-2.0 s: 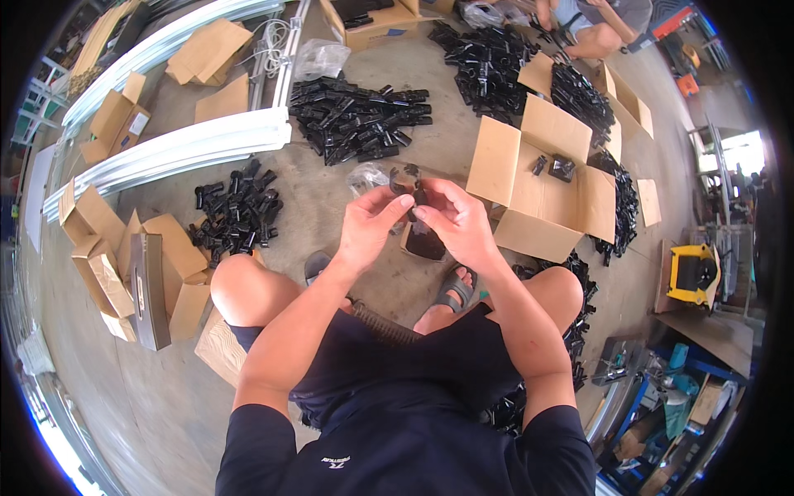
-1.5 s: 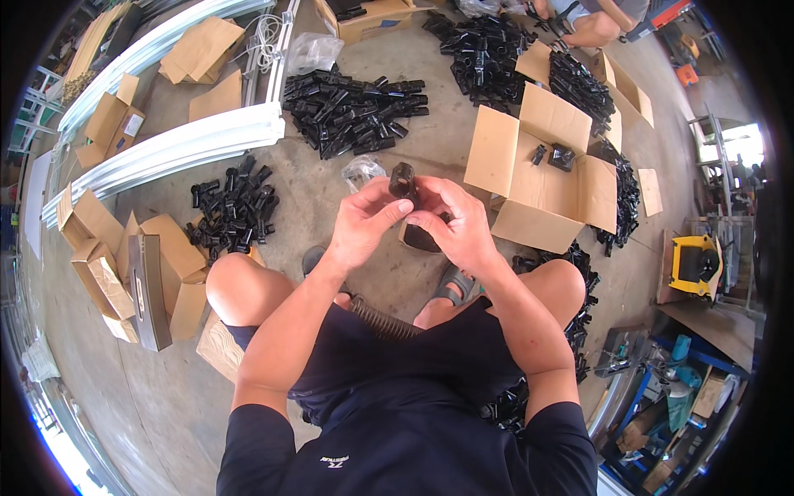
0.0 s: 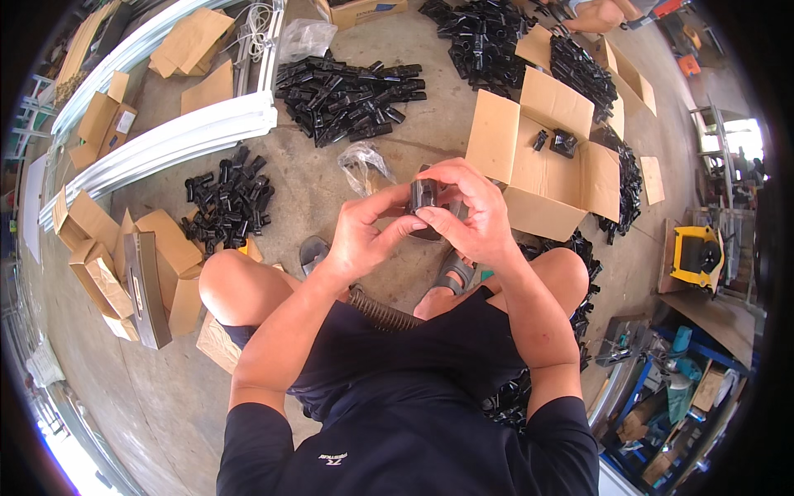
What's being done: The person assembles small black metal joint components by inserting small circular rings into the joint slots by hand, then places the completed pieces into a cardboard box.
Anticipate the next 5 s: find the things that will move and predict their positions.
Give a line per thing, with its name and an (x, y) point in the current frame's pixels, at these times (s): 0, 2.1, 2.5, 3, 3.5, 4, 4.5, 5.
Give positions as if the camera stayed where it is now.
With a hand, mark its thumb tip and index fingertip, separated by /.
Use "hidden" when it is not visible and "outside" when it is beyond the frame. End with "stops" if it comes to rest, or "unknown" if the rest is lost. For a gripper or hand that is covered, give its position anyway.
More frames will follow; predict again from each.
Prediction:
black metal pipe joint: (423, 196) (419, 180) (405, 158) (407, 164) (416, 149) (389, 177) (395, 187) (396, 190)
left hand: (419, 221)/(419, 190) (413, 210)/(414, 180) (405, 184)/(385, 147) (406, 186)/(395, 162) (416, 173)/(400, 153) (387, 196)/(372, 156) (390, 203)/(391, 142) (388, 200)/(387, 147)
right hand: (425, 210)/(424, 178) (416, 189)/(415, 161) (443, 144)/(440, 140) (427, 198)/(429, 193) (438, 177)/(440, 172) (456, 138)/(451, 127) (412, 184)/(411, 177) (404, 193)/(397, 184)

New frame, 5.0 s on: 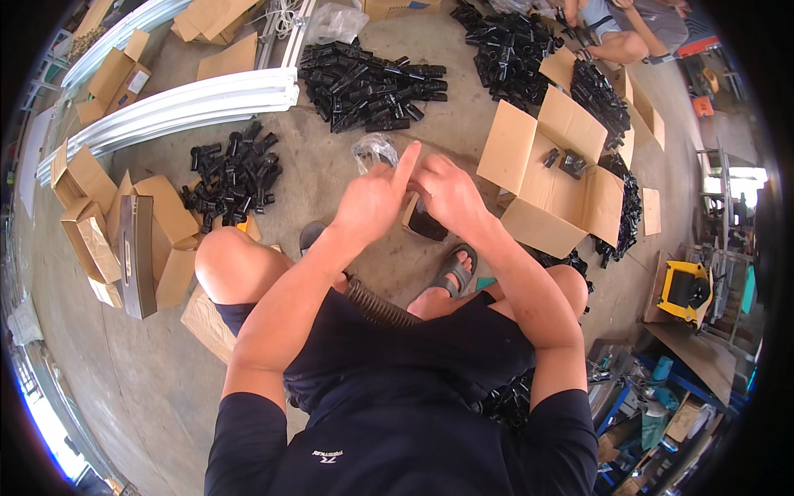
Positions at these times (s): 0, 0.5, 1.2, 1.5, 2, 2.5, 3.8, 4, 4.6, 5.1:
black metal pipe joint: (413, 185) (388, 131) (378, 113) (378, 112) (362, 115) (380, 111) (455, 148) stops
left hand: (403, 194)/(412, 142) (386, 144)/(379, 131) (364, 125)/(369, 120) (362, 124)/(370, 121) (346, 127)/(353, 123) (368, 121)/(374, 117) (438, 153)/(442, 148) stops
right hand: (421, 189)/(415, 179) (418, 164)/(419, 165) (392, 179)/(396, 178) (395, 182)/(396, 180) (393, 180)/(394, 181) (391, 177)/(393, 175) (467, 162)/(469, 152) (467, 160)/(469, 151) (465, 156)/(468, 154) (460, 155)/(469, 160)

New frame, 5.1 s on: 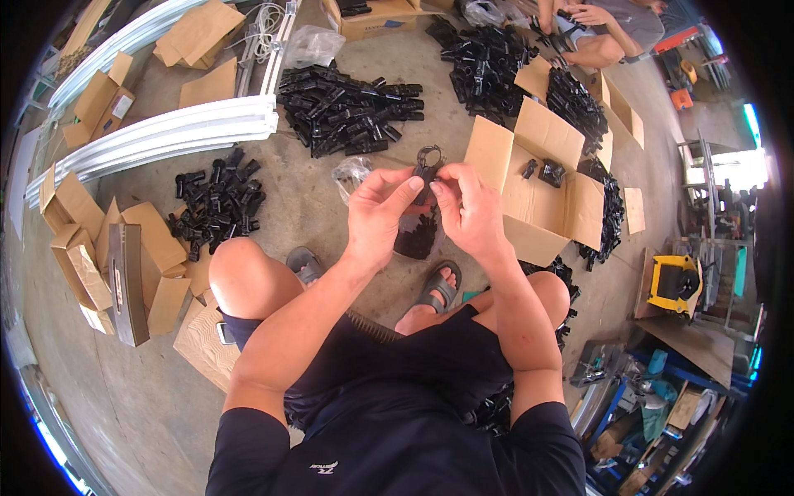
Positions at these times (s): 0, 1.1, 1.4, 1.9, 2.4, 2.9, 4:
left hand: (415, 181)/(416, 174) (412, 184)/(413, 177) (416, 185)/(418, 180) (419, 182)/(418, 175) (430, 184)/(429, 177) (425, 180)/(425, 176) (379, 175)/(387, 175)
right hand: (436, 179)/(444, 183) (435, 180)/(446, 181) (436, 179)/(447, 190) (438, 180)/(447, 184) (449, 178)/(454, 181) (445, 175)/(452, 189) (555, 164)/(557, 173)

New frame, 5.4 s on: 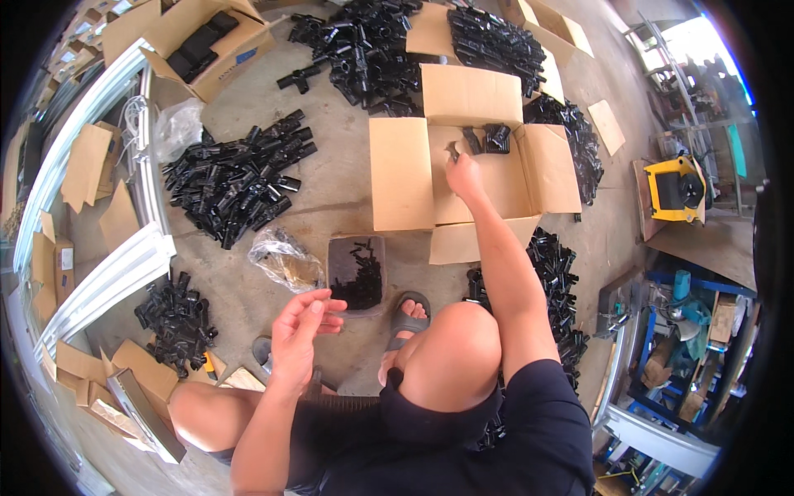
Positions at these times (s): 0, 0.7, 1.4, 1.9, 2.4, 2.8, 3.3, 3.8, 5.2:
black metal pipe joint: (454, 151) (284, 309) (278, 310) (280, 300) (286, 319) (294, 324) (289, 327) (296, 329) (278, 310)
left hand: (316, 303)/(327, 294) (257, 303)/(284, 288) (256, 311)/(259, 284) (277, 314)/(264, 279) (294, 331)/(264, 291) (304, 342)/(282, 302) (304, 346)/(285, 311) (312, 350)/(288, 318) (281, 327)/(249, 315)
right hand: (446, 160)/(455, 163) (293, 313)/(305, 302) (290, 300)/(289, 283) (295, 313)/(288, 289) (294, 339)/(283, 305) (294, 345)/(282, 311) (293, 349)/(275, 320) (302, 345)/(282, 316) (348, 265)/(351, 261)

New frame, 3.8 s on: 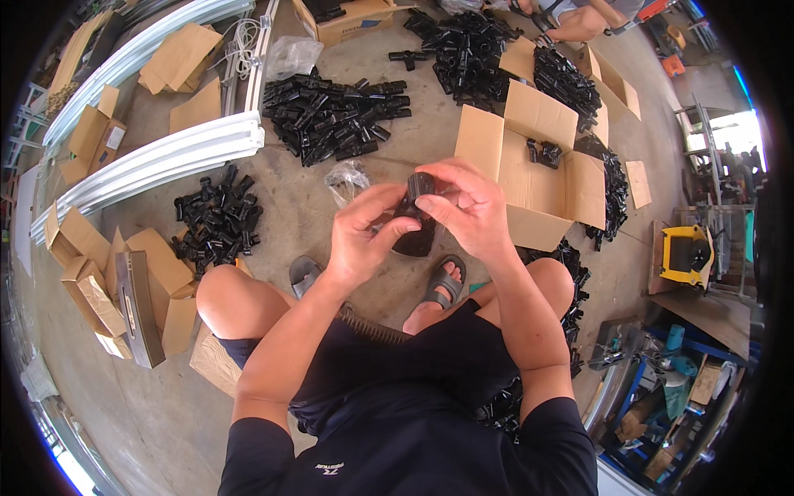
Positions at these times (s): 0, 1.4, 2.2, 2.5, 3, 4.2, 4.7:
black metal pipe joint: (418, 192) (392, 187) (400, 202) (397, 205) (391, 205) (375, 141) (341, 142)
left hand: (414, 223)/(408, 187) (381, 208)/(368, 181) (386, 221)/(391, 182) (386, 219)/(394, 179) (382, 218)/(388, 176) (373, 157)/(370, 151) (342, 149)/(338, 139)
right hand: (424, 201)/(420, 172) (406, 219)/(408, 218) (414, 194)/(405, 184) (406, 201)/(403, 196) (399, 203)/(395, 193) (380, 199)/(379, 191) (394, 193)/(389, 188)

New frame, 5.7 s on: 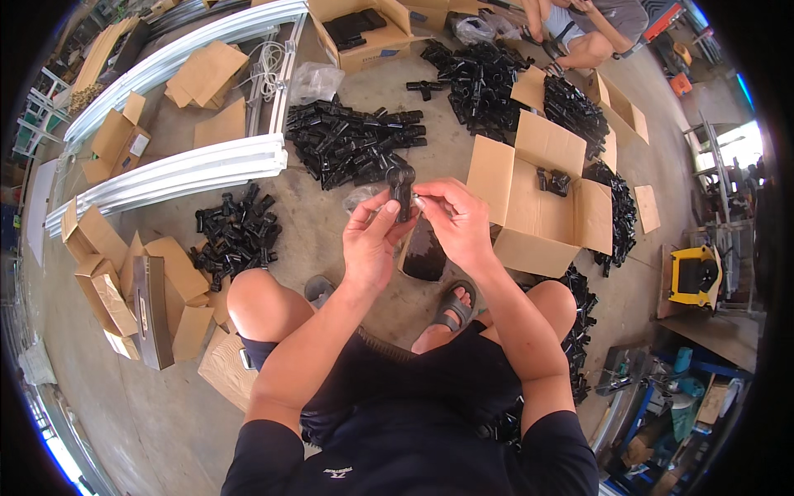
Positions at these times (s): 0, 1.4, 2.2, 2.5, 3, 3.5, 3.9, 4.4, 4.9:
black metal pipe joint: (401, 190) (408, 193) (411, 197) (412, 198) (412, 199) (413, 197) (412, 198) (415, 197) (421, 196)
left hand: (391, 205)/(393, 194) (398, 209)/(398, 196) (402, 210)/(401, 201) (400, 211)/(402, 202) (400, 212)/(402, 202) (399, 212)/(404, 196) (400, 213)/(403, 198) (401, 212)/(403, 197) (410, 210)/(411, 196)
right hand: (422, 200)/(419, 190) (420, 202)/(425, 196) (428, 204)/(427, 196) (430, 206)/(427, 197) (428, 210)/(427, 201) (427, 209)/(429, 202) (423, 205)/(437, 209) stops

